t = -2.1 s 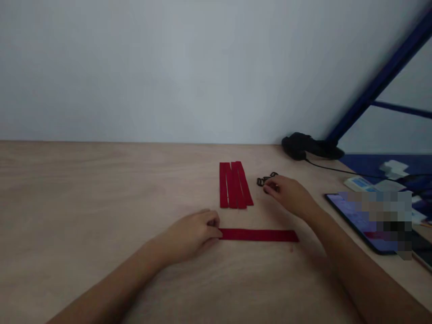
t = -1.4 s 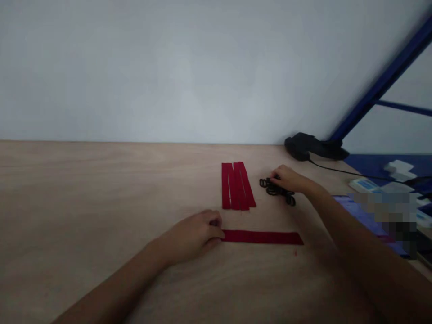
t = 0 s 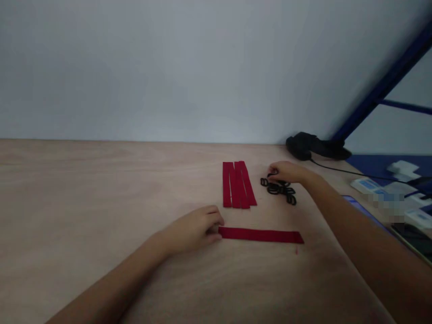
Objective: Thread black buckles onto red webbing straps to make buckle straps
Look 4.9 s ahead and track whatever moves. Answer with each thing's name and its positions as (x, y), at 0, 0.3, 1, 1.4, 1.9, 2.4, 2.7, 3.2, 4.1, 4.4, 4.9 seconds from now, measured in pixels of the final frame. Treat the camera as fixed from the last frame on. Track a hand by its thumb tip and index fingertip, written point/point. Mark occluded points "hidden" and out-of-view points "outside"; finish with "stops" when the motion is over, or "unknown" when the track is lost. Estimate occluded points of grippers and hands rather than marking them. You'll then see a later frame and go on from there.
red webbing strap: (261, 235) (261, 235) (258, 236) (243, 232) (245, 237) (245, 232) (251, 227) (251, 230) (251, 231) (247, 234) (244, 240)
black slide buckle: (271, 175) (255, 180) (211, 214) (218, 221) (224, 226) (226, 225) (224, 222) (225, 221) (229, 229) (232, 233) (235, 236)
left hand: (220, 235)/(224, 231) (225, 221)/(228, 212) (207, 224)/(212, 220) (212, 230)/(216, 227) (219, 235)/(227, 229) (222, 235)/(235, 221) (221, 231)/(230, 222) (225, 222)/(225, 223) (227, 230)/(231, 217) (231, 238)/(235, 225) (235, 241)/(236, 222)
right hand: (270, 177)/(271, 177) (257, 179)/(253, 180) (231, 240)/(227, 228) (231, 224)/(233, 230) (230, 225)/(231, 232) (229, 223)/(231, 223) (229, 226)/(228, 218) (231, 221)/(227, 219) (229, 218)/(230, 224) stops

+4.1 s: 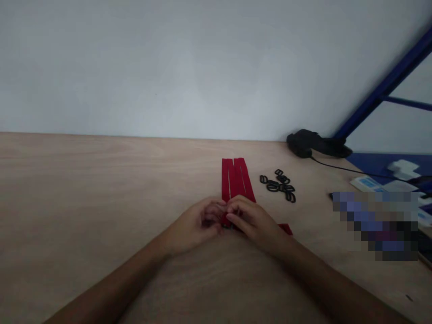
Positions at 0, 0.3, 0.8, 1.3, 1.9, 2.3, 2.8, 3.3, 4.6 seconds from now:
red webbing strap: (250, 229) (246, 231) (243, 237) (242, 235) (233, 233) (230, 230) (233, 230) (239, 227) (239, 224)
black slide buckle: (227, 226) (230, 230) (234, 233) (225, 229) (225, 227) (223, 225) (224, 227) (224, 226) (223, 220)
left hand: (226, 227)/(230, 214) (229, 235)/(234, 222) (233, 238)/(235, 219) (230, 239)/(232, 219) (231, 237)/(240, 226) (227, 235)/(235, 226) (228, 238)/(236, 229) (226, 237)/(233, 229) (214, 219)/(225, 222)
right hand: (228, 215)/(229, 221) (228, 215)/(232, 224) (227, 213)/(230, 222) (228, 210)/(232, 221) (228, 228)/(231, 230) (229, 222)/(229, 225) (229, 223)/(230, 226) (225, 223)/(230, 227) (227, 230)/(220, 213)

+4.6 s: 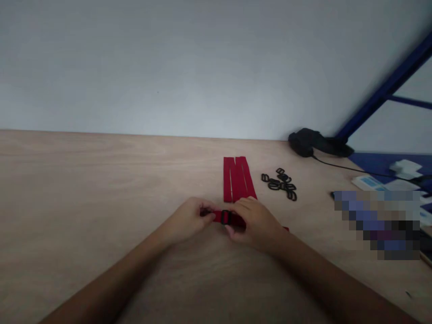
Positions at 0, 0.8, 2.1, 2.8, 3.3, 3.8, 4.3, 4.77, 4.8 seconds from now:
red webbing strap: (240, 221) (242, 224) (248, 228) (230, 221) (211, 217) (195, 221) (191, 223) (221, 216) (221, 215)
black slide buckle: (225, 217) (223, 219) (224, 221) (209, 212) (190, 211) (171, 219) (168, 222) hidden hidden
black slide buckle: (292, 195) (292, 195) hidden (294, 197) (291, 195) (280, 200) (244, 210) (236, 208) (235, 208)
left hand: (217, 216)/(227, 219) (217, 218)/(223, 219) (220, 226)/(225, 225) (217, 223)/(223, 224) (225, 228)/(230, 227) (222, 225)/(226, 225) (222, 224)/(226, 221) (223, 215)/(231, 218) (224, 214)/(232, 217)
right hand: (229, 227)/(222, 211) (223, 228)/(218, 211) (261, 183)/(259, 184) (289, 191)/(300, 202) (290, 199)/(299, 206) (281, 203)/(281, 200) (245, 213)/(240, 212) (238, 210)/(238, 217) (238, 210)/(238, 217)

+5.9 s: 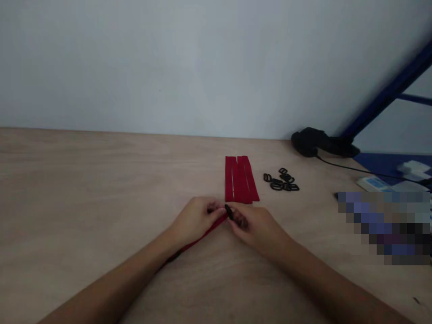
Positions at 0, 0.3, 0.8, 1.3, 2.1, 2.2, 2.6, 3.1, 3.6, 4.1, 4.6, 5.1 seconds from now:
red webbing strap: (194, 242) (192, 242) (196, 220) (214, 220) (214, 217) (214, 216) (214, 219) (214, 219) (215, 219) (216, 217) (219, 217) (221, 218)
black slide buckle: (173, 257) (173, 255) (173, 220) (177, 215) hidden hidden hidden hidden hidden hidden hidden hidden
left hand: (225, 208)/(228, 215) (226, 211)/(231, 215) (232, 229)/(239, 212) (232, 230)/(241, 215) (229, 228)/(238, 217) (229, 228)/(237, 215) (232, 229)/(238, 216) (232, 228)/(237, 220) (232, 224)/(235, 214) (231, 225)/(232, 219) (232, 227)/(238, 215) (233, 227)/(234, 216)
right hand: (233, 223)/(223, 212) (238, 221)/(223, 210) (236, 224)/(234, 221) (235, 222)/(236, 219) (236, 217)/(233, 217) (238, 211)/(236, 218) (231, 216)/(236, 216) (231, 210)/(242, 213) (232, 209)/(238, 212) (234, 221)/(233, 215) (235, 220)/(235, 224) (237, 222)/(229, 225)

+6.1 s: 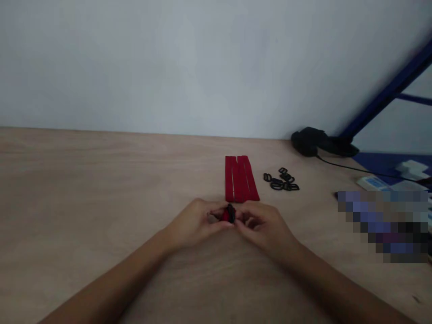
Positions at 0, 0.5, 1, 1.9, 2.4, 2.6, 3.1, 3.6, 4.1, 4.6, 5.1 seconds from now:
red webbing strap: (223, 216) (221, 216) (204, 212) (213, 208) (213, 209) (213, 209) (214, 214) (210, 212) (209, 212) (205, 212) (205, 212)
black slide buckle: hidden hidden (191, 208) (203, 197) (203, 199) (204, 200) hidden hidden hidden (188, 207) (188, 207)
black slide buckle: (231, 213) (231, 214) (233, 209) (230, 212) (231, 213) (232, 210) (238, 207) (239, 206) (236, 206) (232, 210) (227, 215)
left hand: (235, 226)/(241, 217) (234, 226)/(235, 221) (228, 214)/(228, 216) (227, 215)/(227, 220) (226, 214)/(225, 220) (230, 214)/(231, 221) (221, 210)/(219, 219) (230, 214)/(224, 208) (236, 210)/(234, 201) (232, 220)/(235, 213) (236, 224)/(240, 200)
right hand: (238, 221)/(238, 225) (235, 220)/(236, 225) (236, 211)/(238, 219) (233, 220)/(234, 225) (233, 216)/(231, 223) (234, 213)/(233, 219) (237, 207)/(242, 216) (238, 203)/(244, 212) (237, 205)/(231, 211) (237, 211)/(226, 216) (230, 215)/(227, 213)

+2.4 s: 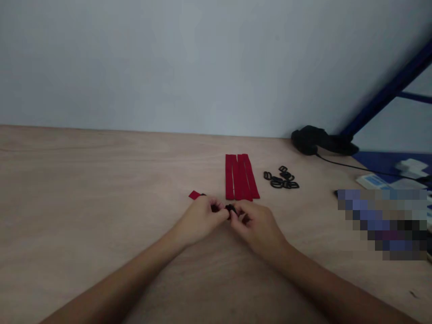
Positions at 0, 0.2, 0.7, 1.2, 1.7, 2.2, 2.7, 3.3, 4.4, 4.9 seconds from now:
red webbing strap: (213, 206) (213, 207) (214, 211) (210, 209) (210, 210) (205, 210) (205, 210) (206, 210) (233, 218) (234, 215)
black slide buckle: (203, 196) (204, 198) hidden hidden hidden (189, 204) (189, 204) (189, 204) hidden hidden
black slide buckle: (231, 211) (232, 208) (238, 204) (239, 204) (236, 203) (232, 208) (227, 213) (223, 204) (227, 212) (225, 209)
left hand: (226, 212)/(225, 217) (230, 211)/(231, 219) (221, 207)/(219, 216) (230, 211)/(224, 206) (235, 208)/(234, 199) (232, 217)/(234, 211) (236, 222)/(240, 197) (226, 215)/(230, 203) (229, 222)/(233, 218) (228, 218)/(233, 212)
right hand: (232, 214)/(230, 220) (233, 211)/(233, 217) (236, 205)/(242, 213) (238, 201)/(244, 210) (237, 202)/(231, 208) (237, 209)/(226, 213) (230, 212)/(227, 211) (238, 208)/(228, 208) (232, 211)/(232, 211) (234, 205)/(235, 205)

